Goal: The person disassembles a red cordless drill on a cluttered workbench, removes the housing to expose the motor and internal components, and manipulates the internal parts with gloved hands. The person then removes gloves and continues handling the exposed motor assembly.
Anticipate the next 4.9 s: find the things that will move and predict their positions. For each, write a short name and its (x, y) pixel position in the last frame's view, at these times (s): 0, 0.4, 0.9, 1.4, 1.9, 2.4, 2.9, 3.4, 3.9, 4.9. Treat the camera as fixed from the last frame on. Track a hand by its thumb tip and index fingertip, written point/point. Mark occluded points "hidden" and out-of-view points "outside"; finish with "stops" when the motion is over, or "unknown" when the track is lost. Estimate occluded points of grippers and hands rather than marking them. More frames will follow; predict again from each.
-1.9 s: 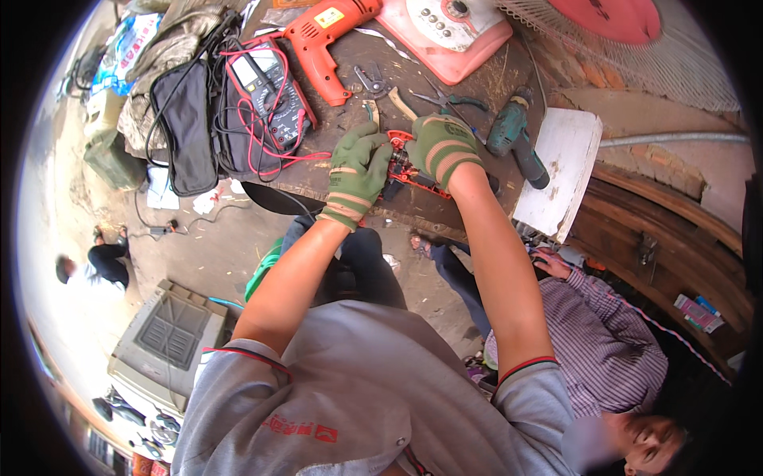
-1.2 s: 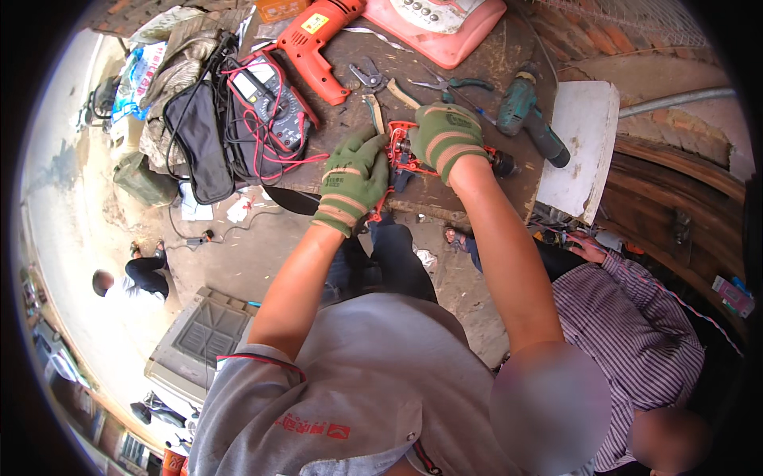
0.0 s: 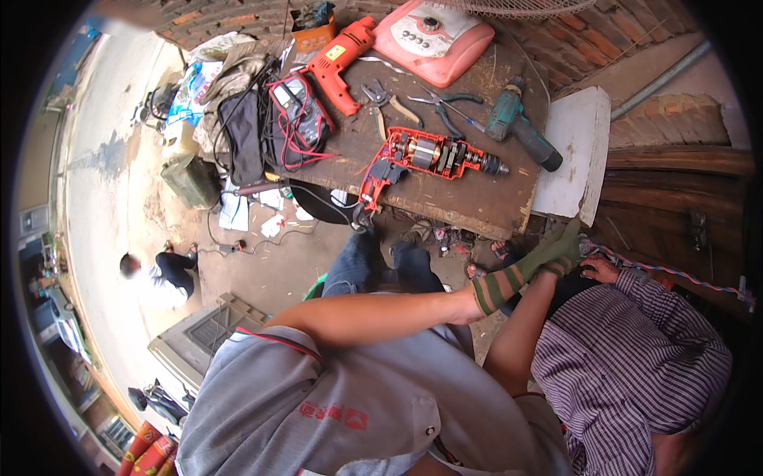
pair of green striped work gloves: (539, 262) (548, 257) (486, 310) (446, 301) (404, 207) (263, 74) (272, 116) stops
left hand: (529, 286)/(539, 270) (510, 297)/(521, 279) (487, 273)/(495, 278) (458, 238)/(467, 243) (374, 214)/(395, 205) (216, 221)/(226, 213) (343, 198)/(347, 193) (384, 150)/(382, 149) (389, 150)/(393, 148) (399, 175)/(398, 177)
right hand: (576, 221)/(560, 225) (580, 225)/(562, 224) (497, 310)/(491, 270) (437, 339)/(438, 296) (361, 276)/(372, 236) (249, 105)/(243, 97) (378, 203)/(381, 194) (424, 204)/(424, 198) (391, 171)/(399, 175) (410, 117)/(413, 109)

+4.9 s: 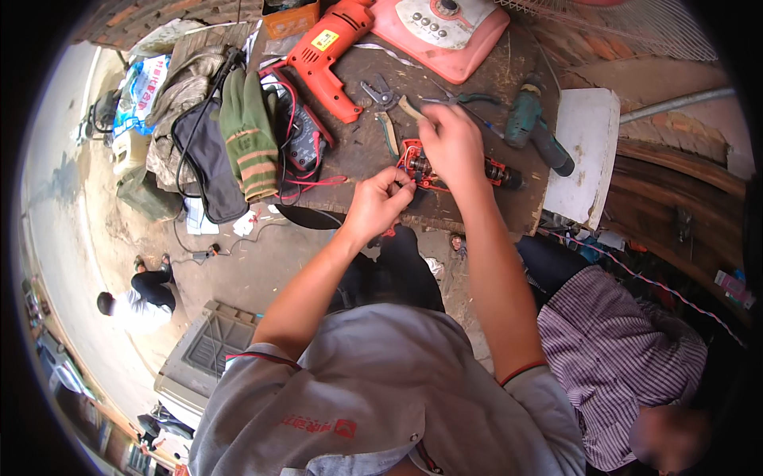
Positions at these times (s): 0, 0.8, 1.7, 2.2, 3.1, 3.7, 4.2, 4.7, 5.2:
opened red drill with exposed motor: (423, 167) (445, 170) stops
beige-handled wire strippers: (387, 102) (480, 144) (430, 210) (435, 224) (474, 305) (479, 278) (436, 218) (427, 205) (427, 204)
left hand: (412, 188)/(409, 189) (408, 186)/(414, 182) (404, 189)/(410, 188) (401, 188)/(408, 183) (463, 281)/(465, 283) (398, 190)/(398, 184) (408, 182)/(412, 180) (404, 187)/(411, 190) (406, 186)/(411, 190)
right hand: (424, 122)/(426, 111) (491, 163)/(478, 157) (429, 235)/(451, 206) (429, 249)/(453, 222) (462, 324)/(481, 306) (460, 295)/(487, 272) (430, 243)/(455, 210) (425, 233)/(447, 200) (425, 233)/(447, 198)

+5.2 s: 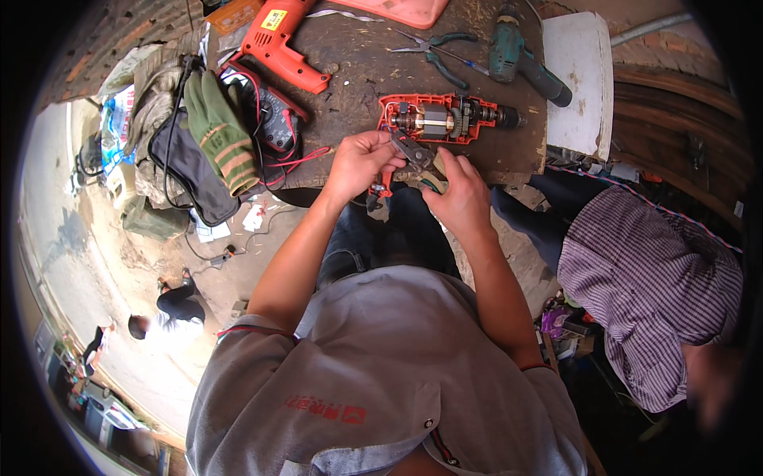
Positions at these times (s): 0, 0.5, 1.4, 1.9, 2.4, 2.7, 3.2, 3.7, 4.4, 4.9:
beige-handled wire strippers: (421, 158) (430, 163) (425, 159) (506, 211) (488, 259) (490, 239) (476, 195) (445, 120) (438, 107) (454, 73)
left hand: (395, 144)/(402, 147) (403, 148)/(397, 148) (407, 148)/(399, 148) (406, 150)/(404, 145) (382, 138)/(377, 128) (393, 122)/(391, 107) (399, 112)/(394, 103) (405, 106)/(399, 98) (403, 98)/(399, 95) (395, 94)/(399, 96)
right hand: (426, 189)/(442, 148) (435, 185)/(439, 149) (433, 187)/(445, 148) (488, 229)/(512, 191) (482, 276)/(498, 249) (481, 259)/(499, 231) (466, 217)/(482, 179) (460, 149)/(466, 104) (450, 131)/(448, 99) (462, 96)/(476, 57)

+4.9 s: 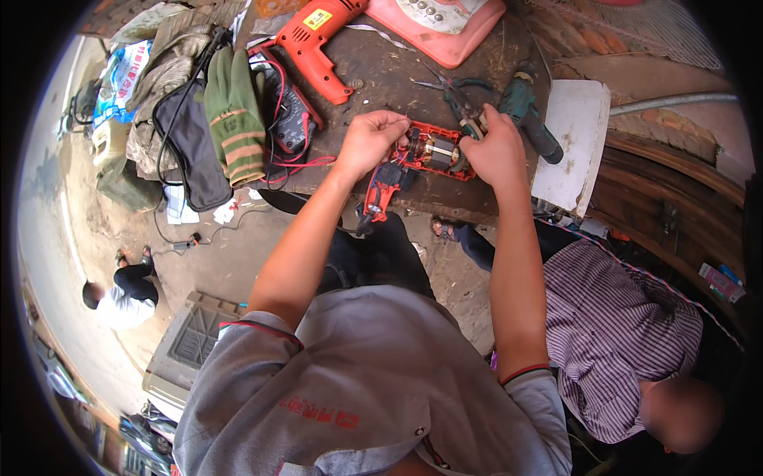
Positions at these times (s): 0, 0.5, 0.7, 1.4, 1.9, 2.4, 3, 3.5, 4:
opened red drill with exposed motor: (434, 151) (428, 153) (428, 154) (429, 155) (428, 154) (429, 154) (428, 154) (427, 154) (416, 157)
beige-handled wire strippers: (465, 115) (435, 142) (435, 141) (434, 142) (435, 142) (434, 141) (437, 141) (437, 140) (429, 119)
right hand: (468, 138)/(488, 105) (445, 165)/(456, 124) (446, 164)/(455, 122) (446, 166)/(450, 127) (446, 165)/(448, 129) (445, 165)/(448, 131) (452, 166)/(443, 141) (443, 163)/(448, 133) (427, 141)/(445, 112)

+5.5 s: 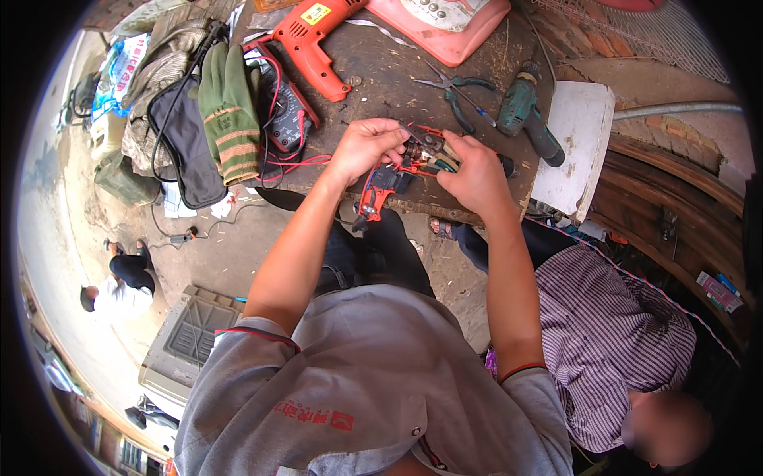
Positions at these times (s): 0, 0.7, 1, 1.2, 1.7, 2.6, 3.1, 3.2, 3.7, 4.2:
opened red drill with exposed motor: (424, 154) (424, 154) (425, 153) (423, 150) (428, 153) (447, 151) stops
beige-handled wire strippers: (432, 145) (431, 139) (428, 137) (422, 134) (461, 103) (477, 92) stops
small black brush holder: hidden hidden hidden hidden hidden (406, 139) (417, 150) (418, 152) (416, 168) (403, 194)
left hand: (405, 135)/(407, 136) (404, 130)/(404, 133) (403, 125)/(400, 132) (400, 123)/(397, 131) (396, 128)/(398, 129) (396, 139)/(401, 131) (409, 155)/(409, 134) (411, 158)/(411, 137) (405, 172)/(410, 160) (396, 199)/(399, 187)
right hand: (442, 173)/(448, 132) (442, 166)/(432, 134) (435, 163)/(432, 130) (430, 160)/(438, 128) (461, 122)/(481, 99) (402, 151)/(409, 137) (415, 164)/(429, 159) (414, 169)/(430, 164) (411, 185)/(422, 171) (401, 206)/(410, 194)

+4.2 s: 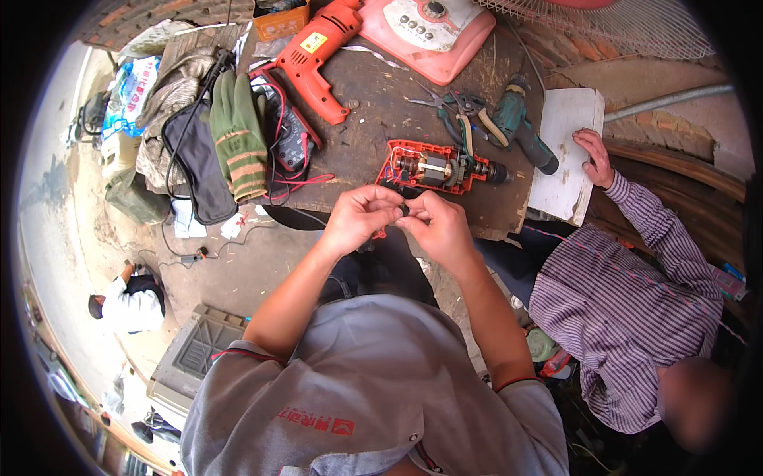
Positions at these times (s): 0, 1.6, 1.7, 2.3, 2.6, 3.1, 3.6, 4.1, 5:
opened red drill with exposed motor: (432, 168) (418, 178) (418, 178) (419, 176) (420, 176) (420, 176) (413, 174) (413, 174) (429, 167)
left hand: (396, 213)/(398, 202) (407, 177)/(389, 155) (407, 177)/(389, 155) (407, 177)/(391, 155) (406, 180)/(392, 157) (406, 179)/(390, 157) (397, 161)/(397, 151) (388, 166)/(389, 159) (387, 167)/(390, 159)
right hand: (401, 219)/(409, 208) (415, 160)/(417, 147) (415, 160)/(417, 147) (417, 157)/(421, 149) (417, 156)/(420, 148) (413, 156)/(411, 148) (412, 154)/(410, 149) (410, 153)/(405, 148) (395, 182)/(399, 180)

